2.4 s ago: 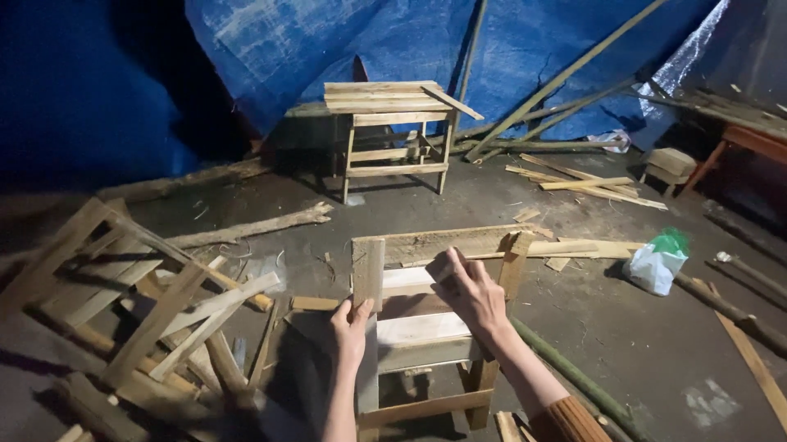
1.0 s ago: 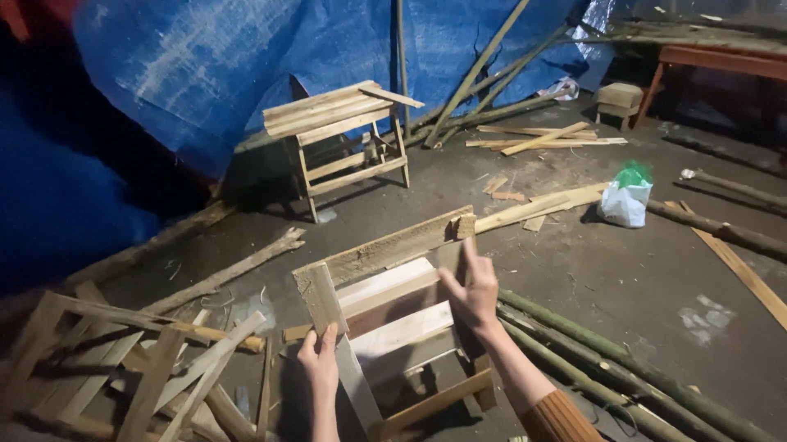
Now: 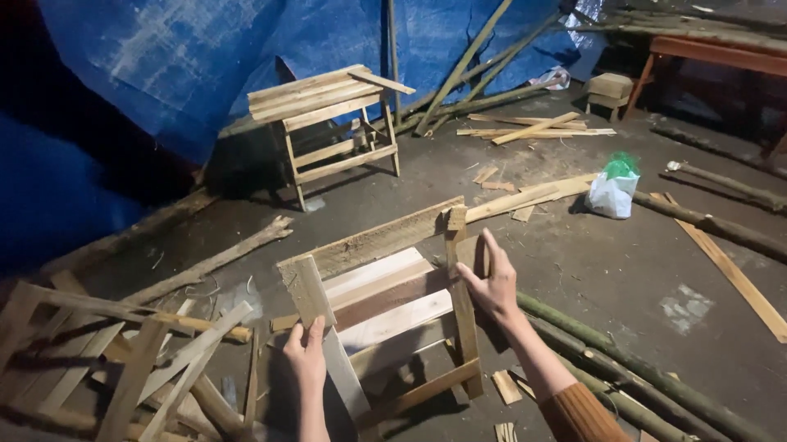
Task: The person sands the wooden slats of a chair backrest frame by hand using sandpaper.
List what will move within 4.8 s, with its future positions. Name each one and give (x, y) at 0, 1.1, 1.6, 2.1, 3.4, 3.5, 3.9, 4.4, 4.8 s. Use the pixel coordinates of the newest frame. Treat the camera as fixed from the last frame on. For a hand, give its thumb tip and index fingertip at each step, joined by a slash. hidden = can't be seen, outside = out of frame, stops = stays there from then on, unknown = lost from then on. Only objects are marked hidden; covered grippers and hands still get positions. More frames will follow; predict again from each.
wooden slatted chair: (389, 309) (395, 313) (391, 309) (387, 314) (400, 307) (400, 307) (401, 343) (400, 365) (396, 359)
sandpaper sheet: (473, 264) (503, 318) (486, 305) (453, 313) (385, 332) (388, 330) (435, 377) (425, 390) (409, 396)
left hand: (320, 322)/(317, 339) (323, 324)/(322, 336) (324, 324)/(322, 333) (327, 319)/(323, 341) (332, 335)/(328, 353) (333, 337)/(329, 354) (342, 377)/(338, 390) (344, 398)/(342, 404) (342, 396)/(340, 400)
right hand: (455, 267)/(482, 230) (504, 276)/(490, 278) (473, 274)/(488, 251) (429, 310)/(461, 273) (375, 339)/(392, 305) (380, 336)/(394, 305) (414, 359)/(446, 330) (404, 380)/(434, 351) (388, 385)/(415, 358)

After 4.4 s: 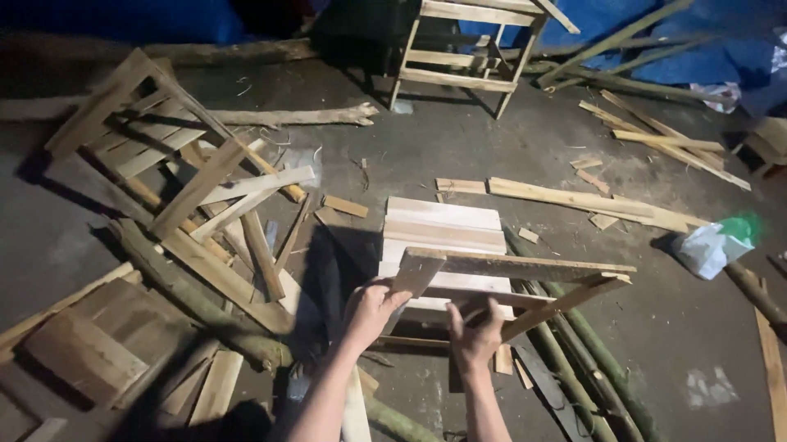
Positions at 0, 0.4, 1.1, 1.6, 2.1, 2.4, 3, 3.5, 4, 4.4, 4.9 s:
wooden slatted chair: (467, 295) (466, 289) (472, 289) (472, 294) (484, 288) (486, 288) (482, 288) (481, 296) (489, 290) (489, 289) (481, 288)
sandpaper sheet: (467, 327) (452, 323) (439, 313) (421, 306) (426, 288) (424, 287) (419, 295) (423, 300) (427, 287) (431, 286) (421, 292)
left hand: (406, 294)/(399, 298) (405, 292)/(399, 294) (390, 300)/(394, 299) (383, 303)/(394, 292) (378, 295)/(390, 280) (371, 293)/(383, 292) (378, 299)/(393, 294) (386, 303)/(401, 294) (389, 288)/(395, 285) (379, 292)/(390, 292) (383, 298)/(393, 292)
right hand: (451, 308)/(494, 299) (435, 305)/(475, 296) (420, 301)/(452, 283) (416, 294)/(436, 290) (419, 281)/(447, 271) (413, 280)/(440, 271) (414, 286)/(435, 284) (422, 293)/(445, 286) (417, 277)/(447, 270) (422, 279)/(449, 271) (416, 288)/(437, 280)

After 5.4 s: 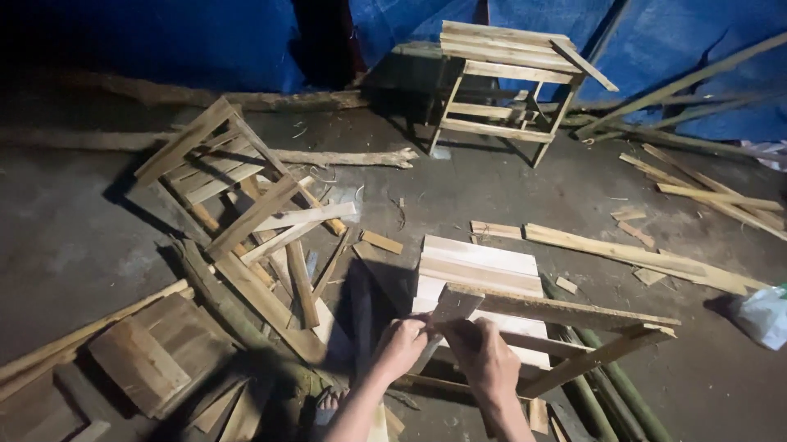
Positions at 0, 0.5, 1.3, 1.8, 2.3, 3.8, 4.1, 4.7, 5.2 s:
wooden slatted chair: (512, 334) (527, 338) (521, 337) (530, 335) (521, 338) (560, 344) (538, 324) (504, 277) (505, 261)
sandpaper sheet: (460, 336) (461, 317) (477, 333) (488, 330) (478, 337) (533, 422) (531, 424) (499, 383) (489, 316)
left hand: (426, 333)/(428, 335) (437, 337)/(426, 344) (430, 336)/(431, 328) (436, 331)/(436, 330) (427, 336)/(430, 331) (485, 350)/(483, 345) (465, 337)/(450, 354) (432, 291)/(423, 307) (432, 286)/(413, 293)
right hand: (450, 333)/(478, 324) (461, 312)/(476, 297) (470, 325)/(489, 307) (477, 322)/(501, 308) (465, 327)/(490, 314) (541, 386)/(551, 380) (541, 384)/(550, 378) (499, 339)/(510, 333) (483, 278)/(497, 272)

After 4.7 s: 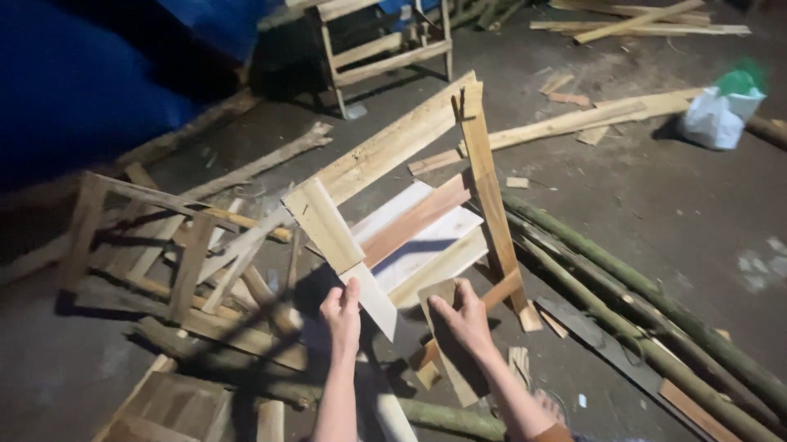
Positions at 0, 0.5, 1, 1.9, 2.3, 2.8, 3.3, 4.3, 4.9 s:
wooden slatted chair: (421, 233) (415, 218) (412, 215) (410, 217) (409, 213) (401, 223) (407, 221) stops
sandpaper sheet: (448, 341) (406, 286) (403, 274) (411, 271) (425, 262) (432, 253) (443, 246) (418, 250) (435, 230)
left hand: (355, 283)/(356, 300) (351, 278)/(345, 289) (347, 275)/(339, 283) (351, 276)/(343, 283) (351, 277)/(343, 282) (348, 278)/(347, 282) (348, 278)/(343, 283) stops
right hand: (432, 299)/(444, 287) (383, 253)/(398, 239) (387, 243)/(403, 237) (392, 234)/(408, 227) (409, 224)/(426, 217) (422, 209)/(436, 199) (430, 205)/(455, 188) (409, 251)/(411, 213) (430, 244)/(434, 198)

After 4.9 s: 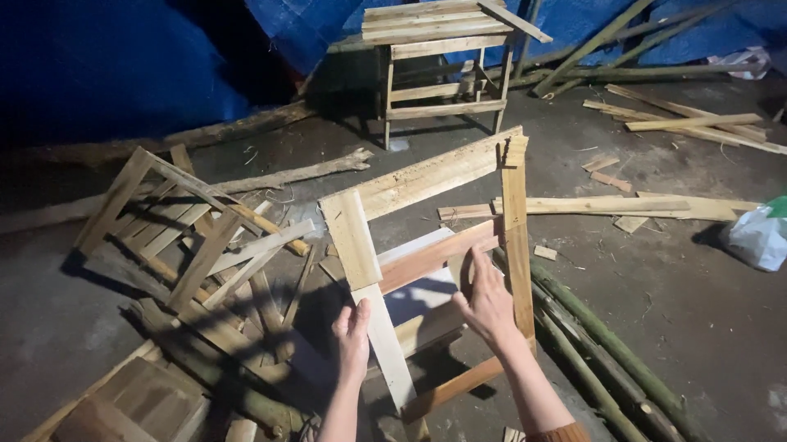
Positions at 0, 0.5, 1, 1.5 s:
sandpaper sheet: (465, 282) (445, 352) (451, 345) (456, 328)
left hand: (364, 309)/(351, 313) (366, 309)/(370, 325) (357, 311)/(360, 318) (351, 312)/(336, 315)
right hand: (456, 295)/(470, 250) (440, 362)/(448, 318) (458, 356)/(456, 319) (455, 347)/(460, 307)

